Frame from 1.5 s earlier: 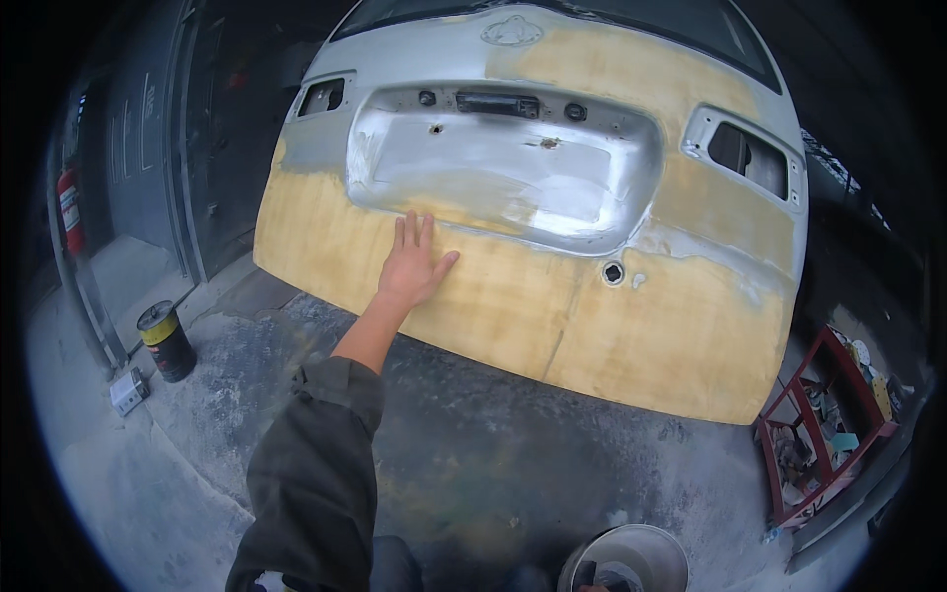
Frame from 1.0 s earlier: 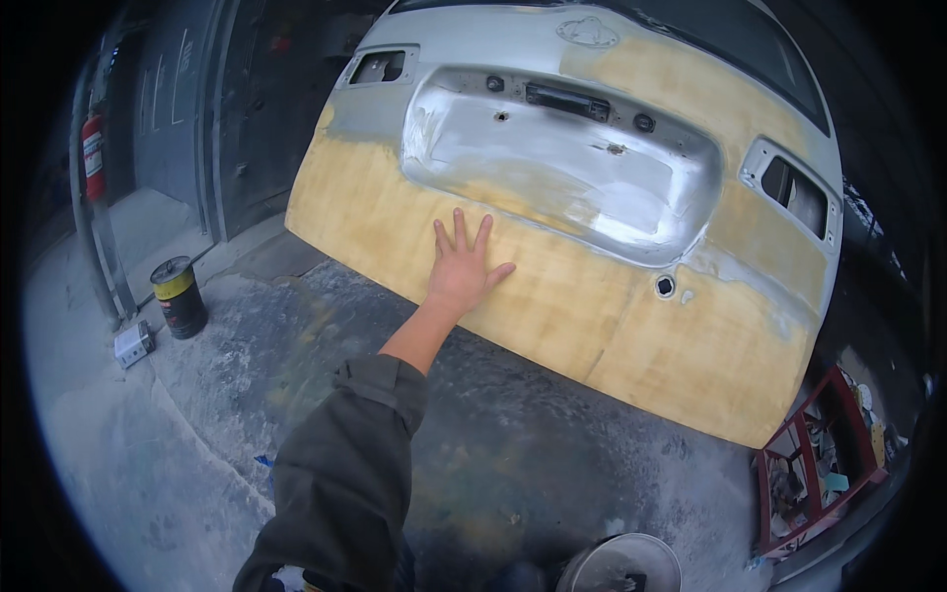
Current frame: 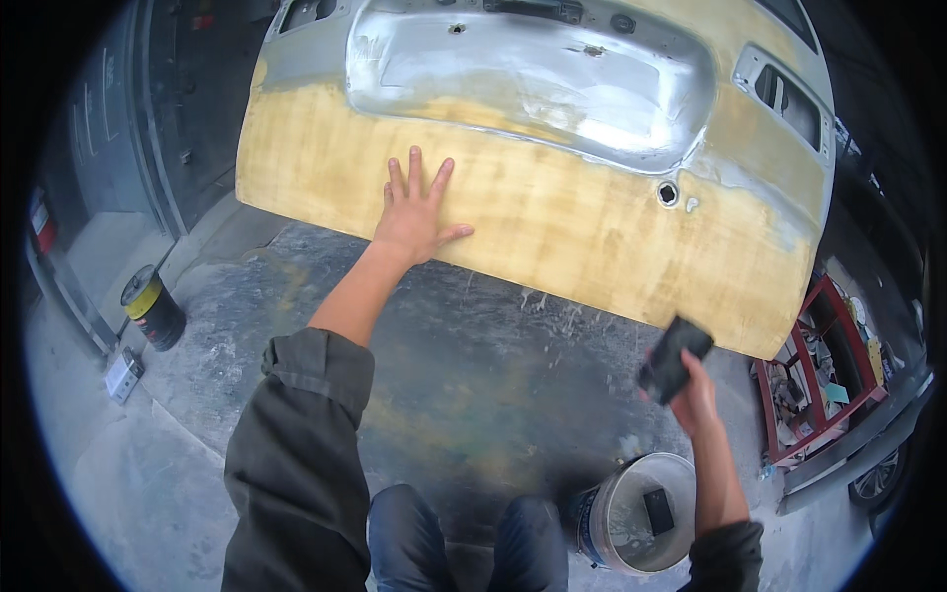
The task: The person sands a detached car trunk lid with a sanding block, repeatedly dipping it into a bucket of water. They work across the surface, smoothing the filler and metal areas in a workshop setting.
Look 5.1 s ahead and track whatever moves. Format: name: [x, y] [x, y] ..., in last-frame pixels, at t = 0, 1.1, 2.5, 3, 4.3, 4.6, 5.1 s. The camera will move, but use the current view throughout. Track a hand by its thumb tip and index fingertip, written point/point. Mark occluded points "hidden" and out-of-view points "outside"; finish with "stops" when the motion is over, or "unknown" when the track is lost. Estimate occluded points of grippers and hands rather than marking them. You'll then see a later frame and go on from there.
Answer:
black sandpaper sheet: [673, 360] [634, 539] [727, 469] hidden [697, 232] [485, 134] [441, 117]
left hand: [469, 228]/[448, 160] [604, 207]/[609, 157] [597, 245]/[554, 201] [407, 144]/[399, 114] [438, 190]/[408, 151] stops
right hand: [685, 355]/[664, 351] [633, 546]/[640, 536] [724, 479]/[730, 467] [691, 523]/[698, 516] [671, 226]/[661, 196] [509, 154]/[478, 110] [461, 139]/[428, 104]

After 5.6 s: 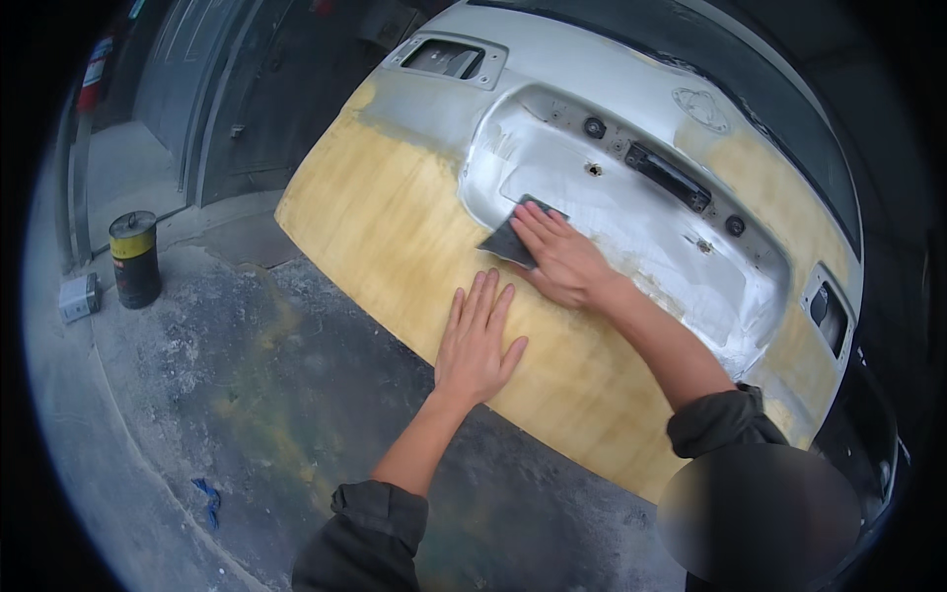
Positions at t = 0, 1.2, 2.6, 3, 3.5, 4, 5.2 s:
black sandpaper sheet: [518, 234] [689, 472] [737, 502] [789, 416] [769, 459] [770, 459] [781, 449]
left hand: [520, 338]/[503, 283] [456, 311]/[439, 269] [746, 446]/[767, 412] [747, 448]/[769, 415] [750, 451]/[772, 418] unknown
right hand: [521, 266]/[515, 215] [680, 494]/[698, 449] [735, 497]/[748, 489] [787, 426]/[781, 425] [752, 478]/[786, 444] [753, 481]/[784, 449] [765, 468]/[794, 434]

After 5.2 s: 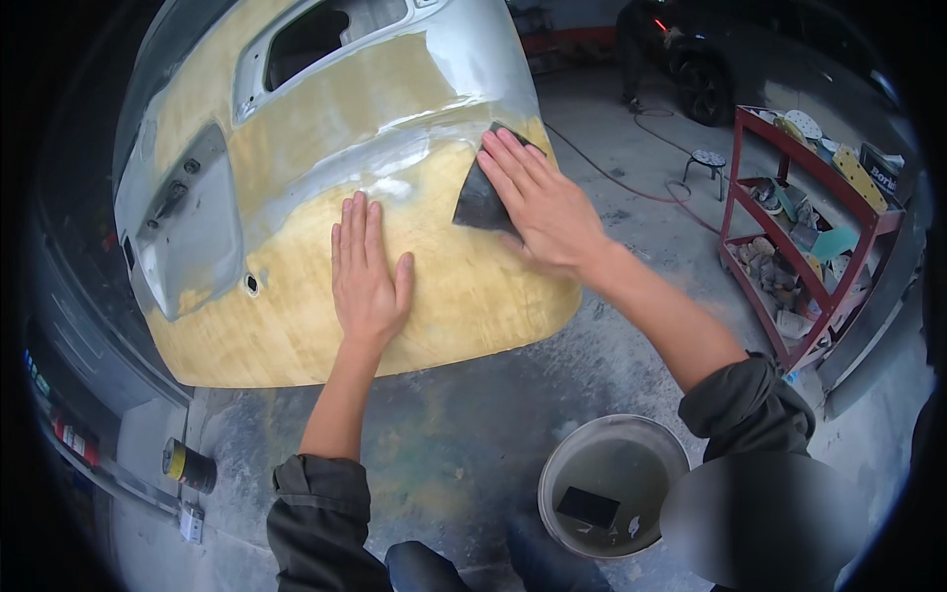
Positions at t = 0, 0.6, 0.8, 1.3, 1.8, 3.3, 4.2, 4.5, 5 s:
black sandpaper sheet: [485, 188] [495, 129] [478, 180] [486, 170] [472, 163] [498, 174] [508, 146] [513, 159] [506, 279]
right hand: [493, 230]/[485, 151] [467, 146]/[525, 98] [472, 201]/[517, 139] [490, 208]/[510, 141] [491, 198]/[500, 125] [486, 202]/[520, 136] [488, 176]/[538, 116] [498, 190]/[536, 131] [523, 304]/[511, 238]

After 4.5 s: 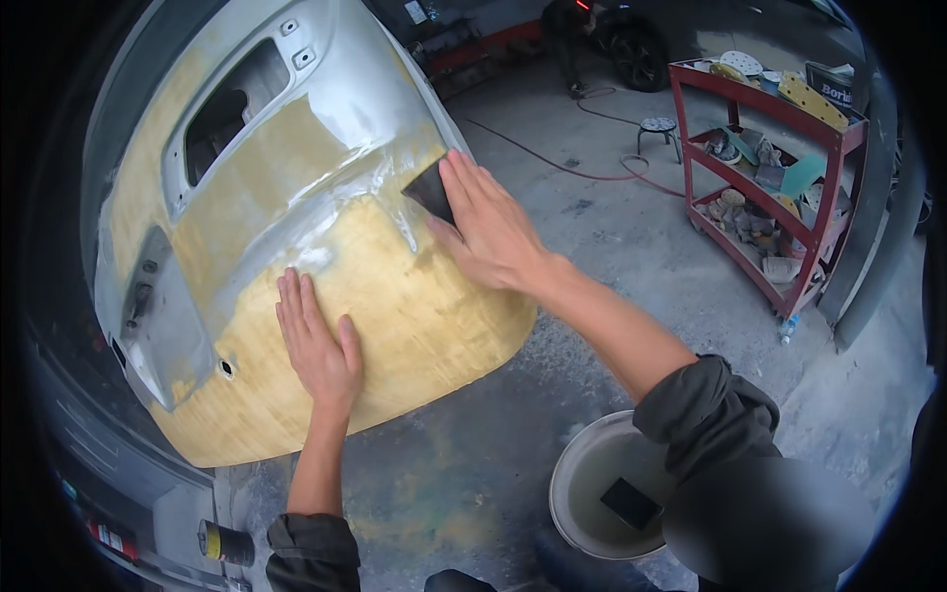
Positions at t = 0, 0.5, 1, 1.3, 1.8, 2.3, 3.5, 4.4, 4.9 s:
black sandpaper sheet: [432, 189] [453, 313] [413, 297] [445, 321] [490, 351] [473, 397] [471, 411] [604, 392] [595, 408]
white water bucket: [614, 485] [614, 485] [614, 485] [614, 485] [614, 485] [614, 485] [614, 485] [614, 485] [633, 480]
right hand: [424, 226]/[450, 153] [478, 333]/[446, 272] [450, 303]/[398, 255] [478, 323]/[425, 282] [515, 346]/[476, 305] [493, 390]/[448, 370] [490, 402]/[454, 382] [607, 409]/[597, 379] [595, 426]/[608, 410]

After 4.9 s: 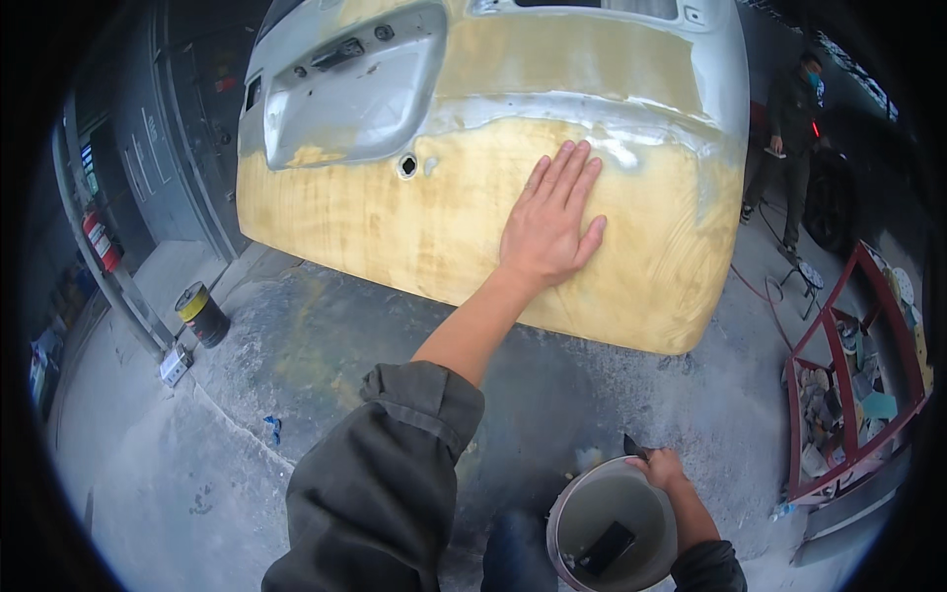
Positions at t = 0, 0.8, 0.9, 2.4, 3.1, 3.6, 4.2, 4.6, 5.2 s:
black sandpaper sheet: [635, 447] hidden hidden [776, 469] [766, 450] [725, 474] [722, 488] [740, 307] [708, 452]
white water bucket: [613, 527] [699, 498] stops
left hand: [599, 219]/[595, 157] [606, 229]/[591, 168] [604, 239]/[588, 177] [653, 232]/[655, 177] [678, 306]/[680, 251] [663, 348]/[693, 316] [660, 355]/[687, 328] [659, 351]/[689, 328] [676, 240]/[699, 200]
right hand: [626, 461]/[640, 457] [737, 509]/[750, 514] [737, 508]/[755, 508] [766, 477]/[771, 488] [756, 458]/[763, 470] [719, 483]/[719, 485] [703, 494]/[692, 496] [766, 295]/[750, 294] [714, 441]/[708, 447]

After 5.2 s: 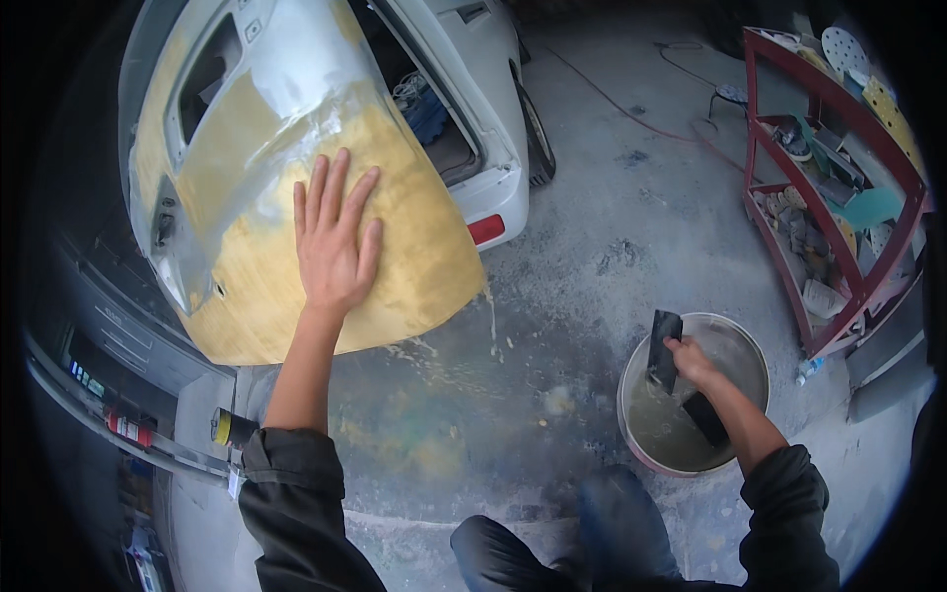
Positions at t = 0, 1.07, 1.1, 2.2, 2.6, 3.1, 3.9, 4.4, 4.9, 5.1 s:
black sandpaper sheet: [664, 349] [422, 244] [441, 258] [457, 280] [434, 251] [505, 289] [545, 339] [503, 275] [476, 298] [483, 293]
left hand: [371, 222]/[367, 169] [358, 221]/[318, 179] [357, 220]/[318, 178] [346, 221]/[313, 178] [345, 224]/[311, 180] [344, 223]/[311, 178] [352, 221]/[316, 176] [360, 218]/[324, 174] stops
right hand: [661, 337]/[666, 342] [411, 272]/[463, 219] [417, 280]/[468, 230] [446, 300]/[472, 251] [439, 286]/[464, 236] [491, 311]/[489, 300] [524, 346]/[521, 345] [483, 300]/[509, 262] [455, 314]/[472, 277] [454, 312]/[476, 278]

